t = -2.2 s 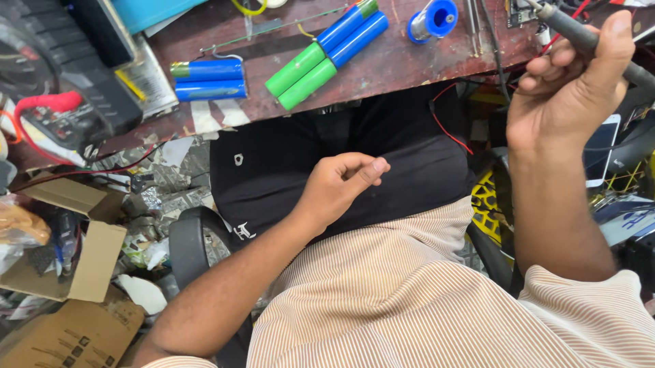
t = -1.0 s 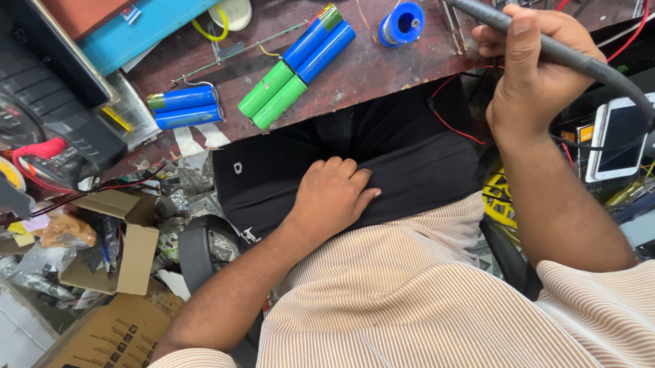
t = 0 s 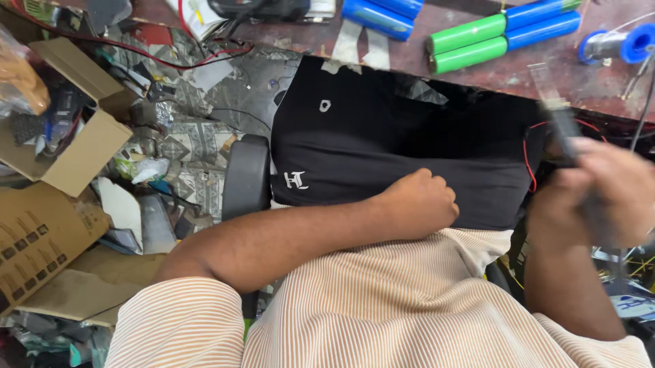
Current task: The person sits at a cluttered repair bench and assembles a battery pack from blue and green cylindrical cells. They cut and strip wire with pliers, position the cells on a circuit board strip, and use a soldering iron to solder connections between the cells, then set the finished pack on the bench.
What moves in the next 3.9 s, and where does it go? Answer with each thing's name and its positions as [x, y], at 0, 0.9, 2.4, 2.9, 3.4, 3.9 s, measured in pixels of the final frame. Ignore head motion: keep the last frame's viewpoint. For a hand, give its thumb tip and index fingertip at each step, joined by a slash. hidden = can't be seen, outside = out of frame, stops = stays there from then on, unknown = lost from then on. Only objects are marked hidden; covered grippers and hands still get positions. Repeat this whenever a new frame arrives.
soldering iron: [575, 153] [434, 146] [440, 148] [438, 147] [525, 163] [485, 48]
pair of blue battery cells: [383, 11] [383, 11] [383, 11] [383, 11] [383, 11] [372, 4]
green and blue four-cell pack: [506, 33] [506, 33] [506, 33] [506, 33] [506, 33] [485, 39]
left hand: [438, 216]/[436, 213] [459, 206]/[460, 200] [455, 200]/[462, 200] [459, 189]/[464, 189] [455, 204]/[453, 199] [366, 41]/outside
right hand: [588, 157]/[587, 152] [431, 145]/[430, 144] [431, 143]/[434, 144] [431, 141]/[432, 143] [502, 138]/[533, 119] [441, 73]/[467, 77]

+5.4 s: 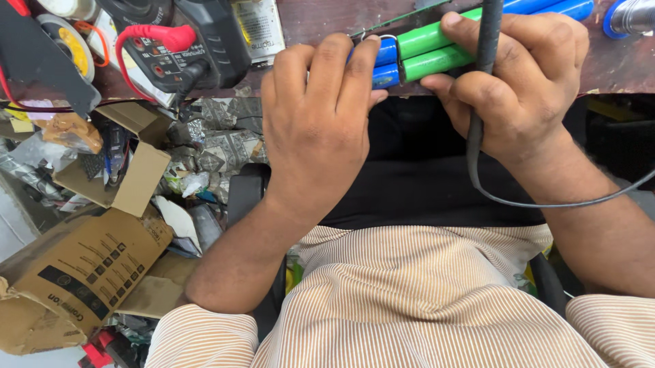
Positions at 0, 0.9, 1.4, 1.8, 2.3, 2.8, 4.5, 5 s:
soldering iron: [488, 43] [507, 29] [596, 83] [625, 36] outside outside hidden [589, 81]
left hand: [385, 93]/[370, 41] [420, 90]/[371, 34] [418, 85]/[391, 27] [410, 96]/[385, 30] [378, 90]/[363, 46] [372, 92]/[365, 56] [394, 94]/[374, 52] [399, 94]/[373, 46]
right hand: [434, 84]/[463, 79] [452, 60]/[475, 72] [572, 113]/[620, 55] [588, 46]/[637, 30] outside outside outside [564, 140]/[620, 74]

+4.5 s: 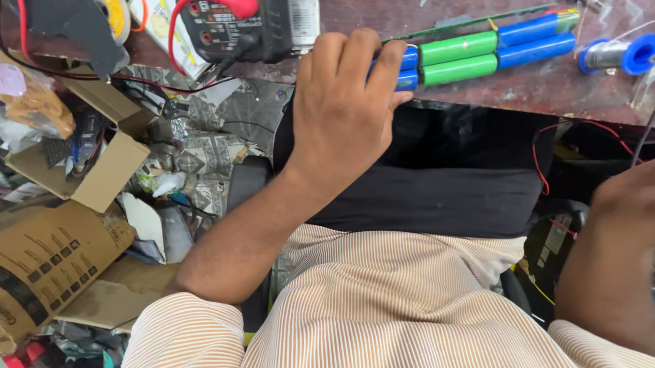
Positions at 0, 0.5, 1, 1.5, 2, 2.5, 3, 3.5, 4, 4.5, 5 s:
soldering iron: hidden [575, 94] [556, 83] [549, 72] [532, 95] [553, 86] [537, 103] [525, 115] [519, 118] [514, 124] [509, 122]
left hand: [404, 97]/[395, 53] [409, 96]/[395, 47] [402, 91]/[394, 41] [405, 84]/[398, 34] [405, 82]/[396, 33] [411, 81]/[397, 35] [411, 81]/[398, 33] [414, 82]/[397, 29] stops
right hand: [653, 140]/[651, 124] [555, 140]/[598, 91] [515, 102]/[565, 53] [506, 94]/[616, 38] [496, 99]/[575, 59] [529, 93]/[547, 58] [502, 94]/[559, 78] [494, 90]/[523, 82] [487, 86]/[511, 85] [481, 87]/[511, 83] [477, 82]/[520, 87]

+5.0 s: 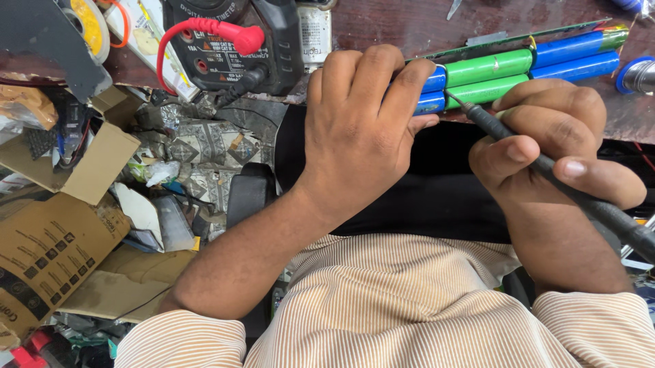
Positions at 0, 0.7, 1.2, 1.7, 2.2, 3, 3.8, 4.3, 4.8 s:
soldering iron: [540, 164] [523, 167] [521, 166] [521, 169] [520, 172] stops
right hand: [509, 120]/[553, 126] [502, 121]/[543, 145] [511, 127]/[538, 144] [508, 132]/[537, 144] [512, 141]/[537, 149] stops

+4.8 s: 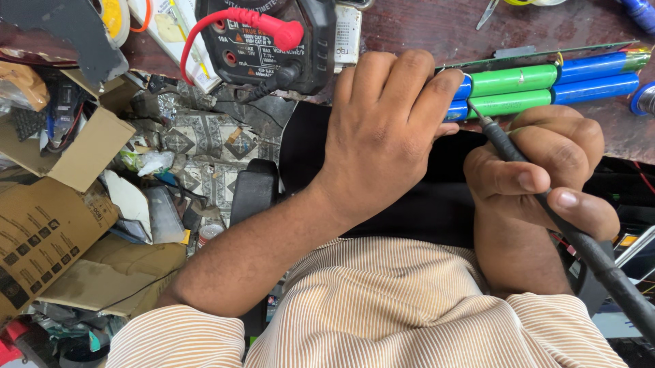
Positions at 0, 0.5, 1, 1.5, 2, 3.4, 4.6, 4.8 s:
soldering iron: [537, 189] [539, 190] [538, 191] [539, 191] [553, 194] [566, 132] stops
green and blue four-cell pack: [553, 87] [553, 87] [553, 87] [553, 87] [553, 87] [550, 84] [540, 87] [538, 86]
right hand: [533, 160]/[557, 163] [535, 161]/[556, 165] [538, 160]/[557, 166] [537, 162]/[558, 170] [558, 168]/[569, 165] [523, 131]/[535, 127] stops

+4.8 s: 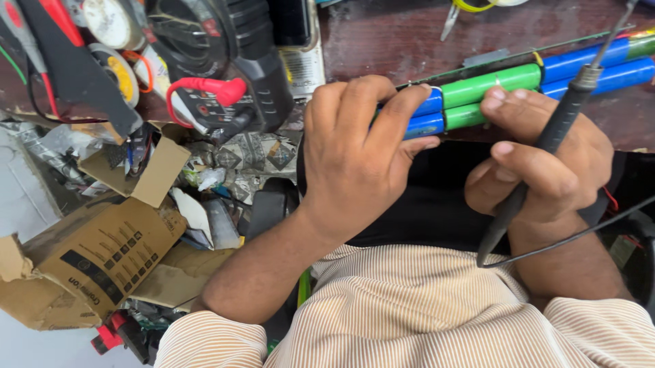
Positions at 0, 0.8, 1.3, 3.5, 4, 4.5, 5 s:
pair of blue battery cells: [399, 116] [401, 115] [401, 116] [398, 100] [398, 100] [398, 100] [407, 106]
green and blue four-cell pack: [540, 85] [541, 83] [540, 85] [525, 72] [525, 72] [525, 72] [545, 82]
left hand: [438, 140]/[421, 94] [439, 134]/[419, 94] [434, 137]/[423, 89] [439, 159]/[437, 150] [440, 138]/[438, 131] [477, 200]/[471, 193] [445, 158]/[433, 112]

